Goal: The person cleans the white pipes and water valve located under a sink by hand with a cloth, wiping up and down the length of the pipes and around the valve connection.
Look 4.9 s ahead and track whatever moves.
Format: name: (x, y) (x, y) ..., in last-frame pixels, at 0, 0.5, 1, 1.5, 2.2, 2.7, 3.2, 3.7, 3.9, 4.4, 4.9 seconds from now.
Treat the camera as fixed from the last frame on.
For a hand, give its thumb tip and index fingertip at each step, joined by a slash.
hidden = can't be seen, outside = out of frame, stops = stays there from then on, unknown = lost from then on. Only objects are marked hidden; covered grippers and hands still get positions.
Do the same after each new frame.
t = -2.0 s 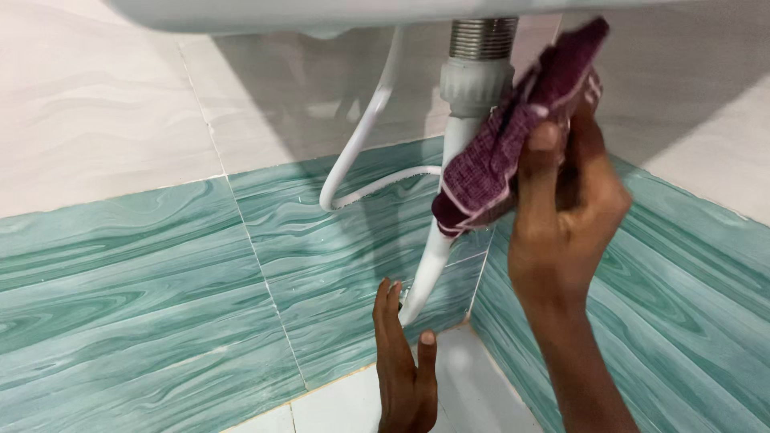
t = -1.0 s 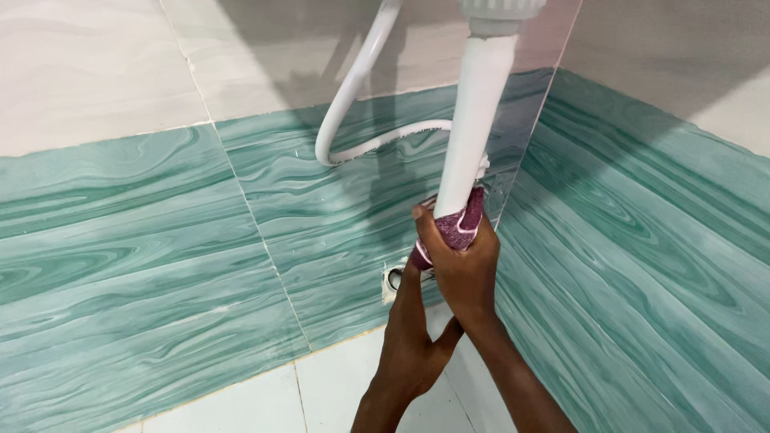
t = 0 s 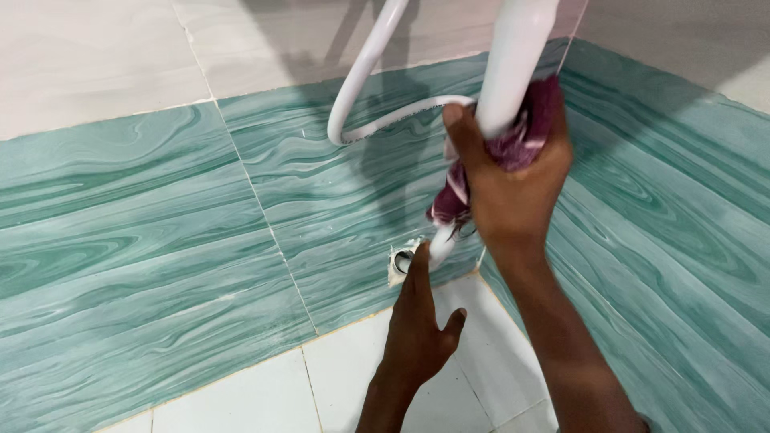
purple patterned cloth: (505, 150) (475, 216) (450, 243) (455, 220) (472, 234) (528, 73) (440, 269) (544, 46) (495, 156) (438, 267) (515, 56)
left hand: (465, 315)/(420, 244) (458, 305)/(423, 240) (428, 259)/(414, 248) (414, 187)/(408, 153) (487, 239)/(461, 199) (599, 57)/(516, 25) (455, 259)/(429, 245) (576, 78)/(491, 29) (535, 136)/(477, 116) (449, 254)/(431, 233) (569, 51)/(484, 23)
right hand: (451, 129)/(481, 119) (435, 182)/(447, 186) (466, 210)/(480, 173) (566, 128)/(511, 150) (650, 129)/(527, 176) outside/(609, 142) outside/(591, 157) outside/(586, 144) outside/(585, 150) (703, 114)/(520, 164) outside/(599, 112)

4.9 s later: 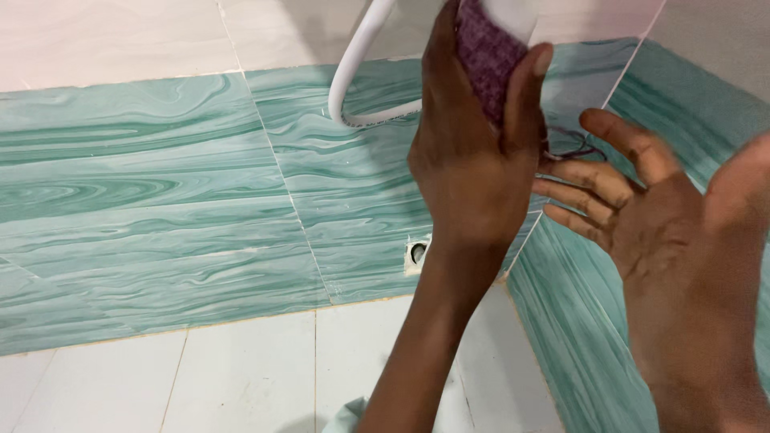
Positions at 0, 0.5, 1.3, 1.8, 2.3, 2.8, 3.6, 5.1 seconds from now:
purple patterned cloth: (487, 60) (445, 253) (476, 149) (428, 259) (472, 118) (443, 261) (452, 241) (473, 171)
left hand: (537, 59)/(464, 24) (468, 240)/(436, 217) (525, 125)/(453, 94) (437, 248)/(415, 216) (506, 122)/(470, 82) (439, 235)/(443, 212) (480, 222)/(446, 202) (428, 131)/(450, 96)
right hand: (715, 164)/(586, 129) (677, 157)/(526, 156) outside/(591, 135) (716, 173)/(528, 152) (739, 182)/(571, 145) (666, 181)/(531, 161) (636, 190)/(526, 158) outside/(586, 120)

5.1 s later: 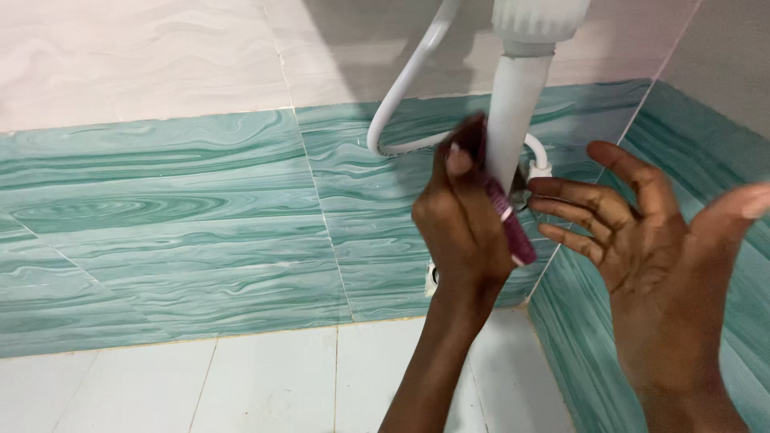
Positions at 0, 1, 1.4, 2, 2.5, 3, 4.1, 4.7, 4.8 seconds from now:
purple patterned cloth: (496, 195) (475, 222) (485, 208) (524, 111) (481, 225) (495, 229) (444, 290) (460, 256) (453, 267)
left hand: (460, 162)/(477, 135) (448, 198)/(451, 158) (503, 185)/(466, 165) (552, 97)/(505, 84) (509, 200)/(476, 194) (475, 186)/(480, 177) (434, 252)/(444, 237) (496, 228)/(468, 229) (484, 246)/(458, 249)
right hand: (727, 199)/(589, 157) outside/(598, 146) outside/(658, 136) (743, 204)/(610, 160) (723, 192)/(594, 169) (737, 206)/(607, 156) (666, 211)/(566, 155) (629, 222)/(563, 193) (618, 221)/(557, 191)

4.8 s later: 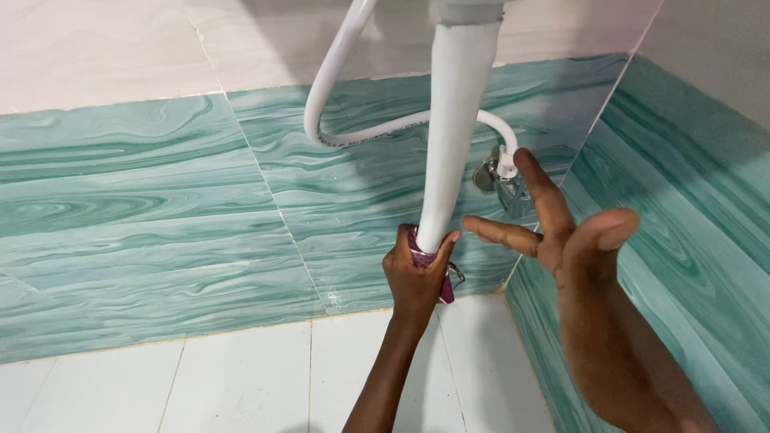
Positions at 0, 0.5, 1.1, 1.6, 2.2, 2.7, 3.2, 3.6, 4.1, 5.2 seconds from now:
purple patterned cloth: (426, 257) (411, 242) (445, 242) (428, 225) (455, 181) (430, 275) (462, 145) (443, 221) (430, 272) (389, 282)
left hand: (459, 234)/(431, 238) (388, 205)/(410, 187) (471, 225)/(444, 217) (414, 208)/(437, 206) (491, 162)/(455, 159) (439, 250)/(434, 238) (520, 102)/(465, 104) (482, 193)/(447, 195) (454, 254)/(430, 254) (388, 259)/(397, 261)
right hand: (612, 216)/(539, 171) (646, 228)/(559, 155) (684, 231)/(560, 147) (626, 219)/(541, 146) (678, 232)/(559, 174) (610, 208)/(517, 157) outside/(567, 153) (744, 230)/(548, 167) (649, 224)/(509, 170) (555, 232)/(459, 205)

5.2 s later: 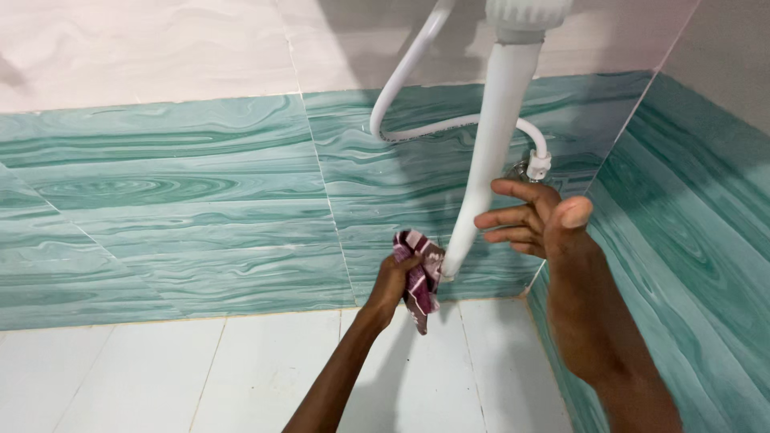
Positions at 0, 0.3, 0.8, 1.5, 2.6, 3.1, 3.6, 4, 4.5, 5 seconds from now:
purple patterned cloth: (420, 277) (411, 246) (495, 195) (468, 171) (424, 66) (399, 128) (430, 37) (412, 134) (398, 211) (571, 245)
thin white flexible hose: (378, 131) (378, 131) (378, 131) (430, 192) (409, 188) (445, 115) (404, 183) (444, 117) (406, 171) (405, 153)
left hand: (421, 256)/(428, 259) (390, 224)/(404, 220) (369, 144)/(378, 101) (410, 190)/(427, 168) (371, 188)/(408, 164) (367, 183)/(400, 172) (358, 189)/(402, 169) (362, 181)/(396, 169) (396, 196)/(404, 189) (413, 187)/(394, 147)
right hand: (576, 212)/(496, 202) (445, 263)/(462, 232) (484, 214)/(478, 193) (460, 198)/(461, 165) (417, 9)/(423, 24) (388, 152)/(395, 122) (438, 8)/(445, 8) (401, 149)/(418, 128) (396, 248)/(390, 224) (598, 220)/(581, 211)

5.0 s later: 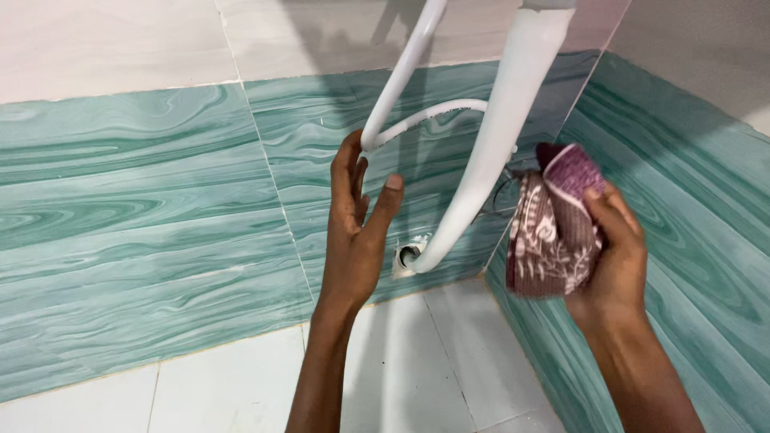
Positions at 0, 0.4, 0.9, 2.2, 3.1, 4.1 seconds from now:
purple patterned cloth: (556, 223) (486, 154) (448, 150) (439, 154) (449, 137) (599, 110)
thin white flexible hose: (369, 142) (456, 169) (416, 187) (418, 193) (431, 196) (453, 197)
left hand: (395, 182)/(357, 135) (492, 208)/(440, 152) (441, 181)/(428, 178) (434, 185)/(436, 189) (444, 191)/(435, 190) (487, 242)/(447, 170)
right hand: (583, 194)/(560, 186) (515, 134)/(464, 130) (482, 153)/(470, 133) (464, 172)/(469, 166) (478, 173)/(471, 148) (563, 157)/(570, 139)

